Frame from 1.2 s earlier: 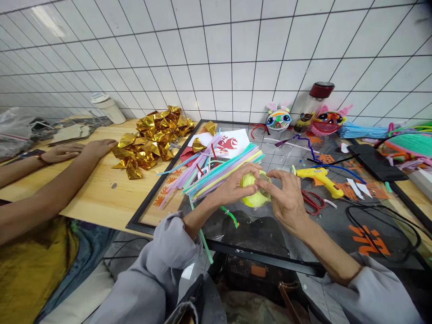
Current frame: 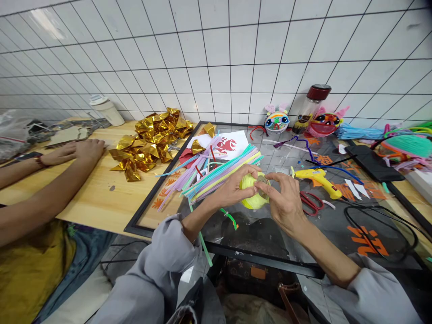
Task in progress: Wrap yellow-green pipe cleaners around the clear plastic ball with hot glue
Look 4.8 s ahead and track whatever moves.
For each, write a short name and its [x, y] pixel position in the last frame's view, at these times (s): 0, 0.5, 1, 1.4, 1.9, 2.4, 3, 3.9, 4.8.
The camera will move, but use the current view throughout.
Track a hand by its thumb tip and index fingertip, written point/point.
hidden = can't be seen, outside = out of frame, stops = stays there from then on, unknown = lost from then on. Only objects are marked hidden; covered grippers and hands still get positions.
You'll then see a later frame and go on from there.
yellow-green pipe cleaner: [292, 171] [294, 172] [293, 171] [293, 171] [292, 172] [292, 171] [293, 172] [276, 201] [275, 201]
right hand: [272, 192]/[254, 183] [273, 193]/[256, 185] [273, 194]/[255, 185] [274, 196]/[255, 185] [274, 199]/[254, 184] [272, 195]/[255, 184] [268, 191]/[256, 185] [264, 178]/[263, 179] [275, 185]/[277, 170]

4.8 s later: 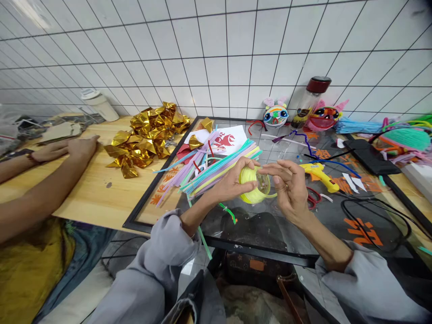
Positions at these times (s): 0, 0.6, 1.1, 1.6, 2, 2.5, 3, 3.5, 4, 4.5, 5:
yellow-green pipe cleaner: [274, 195] [290, 166] [273, 196] [273, 196] [276, 193] [282, 192] [284, 187] [284, 186] [295, 168] [309, 171] [311, 171]
left hand: [257, 185]/[253, 171] [257, 183]/[252, 171] [258, 184]/[254, 172] [259, 183]/[255, 177] [257, 183]/[253, 178] [256, 182]/[253, 177] [254, 178]/[250, 172] [248, 174]/[244, 168] stops
right hand: [274, 179]/[276, 164] [269, 184]/[258, 169] [271, 183]/[272, 161] [271, 182]/[271, 164] [269, 176]/[269, 180] [284, 170]/[282, 187] [269, 181]/[268, 183] [266, 182]/[265, 184] [272, 180]/[262, 184] [274, 181]/[261, 185] [275, 182]/[262, 186]

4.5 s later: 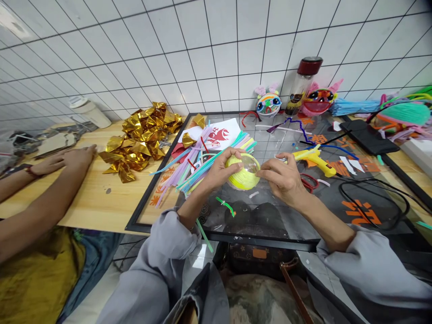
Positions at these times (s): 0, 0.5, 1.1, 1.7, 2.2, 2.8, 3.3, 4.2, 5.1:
yellow-green pipe cleaner: [302, 157] [304, 157] [300, 157] [301, 157] [300, 157] [299, 158] [297, 160] [296, 170] [298, 171]
left hand: [242, 167]/[238, 161] [243, 167]/[238, 161] [243, 166]/[239, 161] [240, 160]/[242, 161] [249, 173]/[246, 158] [243, 163]/[247, 157] [244, 164]/[244, 158] [244, 164]/[244, 157] [243, 163]/[243, 154]
right hand: [268, 171]/[256, 176] [270, 172]/[257, 177] [267, 173]/[255, 178] [267, 172]/[256, 176] [267, 172]/[254, 175] [260, 175]/[250, 177] stops

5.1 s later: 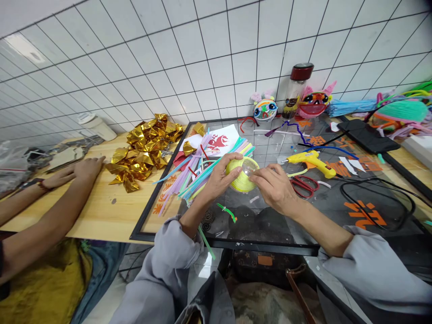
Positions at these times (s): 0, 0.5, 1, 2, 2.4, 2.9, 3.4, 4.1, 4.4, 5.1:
yellow-green pipe cleaner: [296, 174] [295, 173] [296, 176] [298, 191] [302, 197] [289, 205] [286, 215] [321, 198] [319, 176] [331, 165]
left hand: [242, 168]/[242, 160] [249, 179]/[246, 161] [254, 194]/[247, 160] [249, 189]/[247, 161] [249, 189]/[248, 161] [250, 190]/[247, 159] [249, 188]/[247, 160] [253, 192]/[252, 163] [254, 186]/[253, 164] [254, 195]/[251, 163]
right hand: [258, 181]/[247, 181] [259, 181]/[247, 179] [257, 181]/[247, 179] [256, 181]/[248, 180] [252, 184]/[251, 177] [290, 154]/[286, 148] [259, 189]/[245, 185] [256, 172]/[251, 178] [256, 168]/[259, 179] [251, 173]/[257, 183]

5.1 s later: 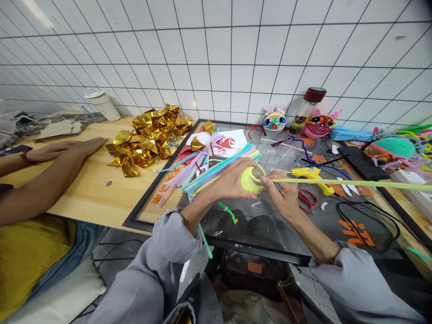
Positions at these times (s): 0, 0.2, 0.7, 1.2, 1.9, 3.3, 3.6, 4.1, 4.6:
yellow-green pipe cleaner: [337, 182] [296, 221] [302, 210] [301, 210] [303, 216] [296, 225] [297, 225] [302, 210] [312, 209]
yellow hot glue gun: [313, 176] [313, 176] [309, 174] [315, 158] [285, 162] [288, 164] [287, 164] [285, 164] [282, 163]
left hand: [256, 200]/[258, 169] [252, 193]/[256, 168] [252, 189]/[250, 164] [254, 186]/[250, 162] [258, 190]/[255, 163] [256, 193]/[252, 169] [257, 188]/[251, 169] [261, 182]/[253, 168] [263, 181]/[253, 167]
right hand: [261, 177]/[263, 188] [253, 192]/[256, 192] [298, 177]/[312, 180] [305, 167]/[314, 171] [280, 171]/[290, 171] [283, 172]/[291, 173] [282, 172]/[290, 172] [279, 172]/[289, 172] [276, 171]/[286, 172]

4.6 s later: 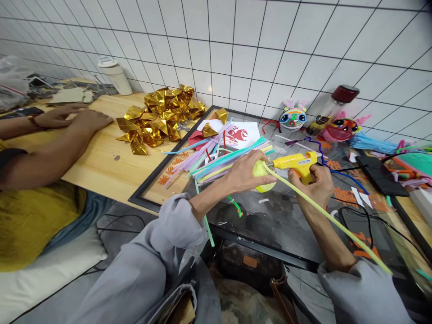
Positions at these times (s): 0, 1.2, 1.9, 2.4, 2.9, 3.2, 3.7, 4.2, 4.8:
yellow-green pipe cleaner: [327, 216] [332, 210] [283, 143] [210, 75] [220, 82] [217, 73] [230, 82] [229, 81] [237, 77]
left hand: [276, 180]/[268, 163] [263, 161]/[260, 161] [267, 166]/[260, 162] [261, 158]/[260, 161] stops

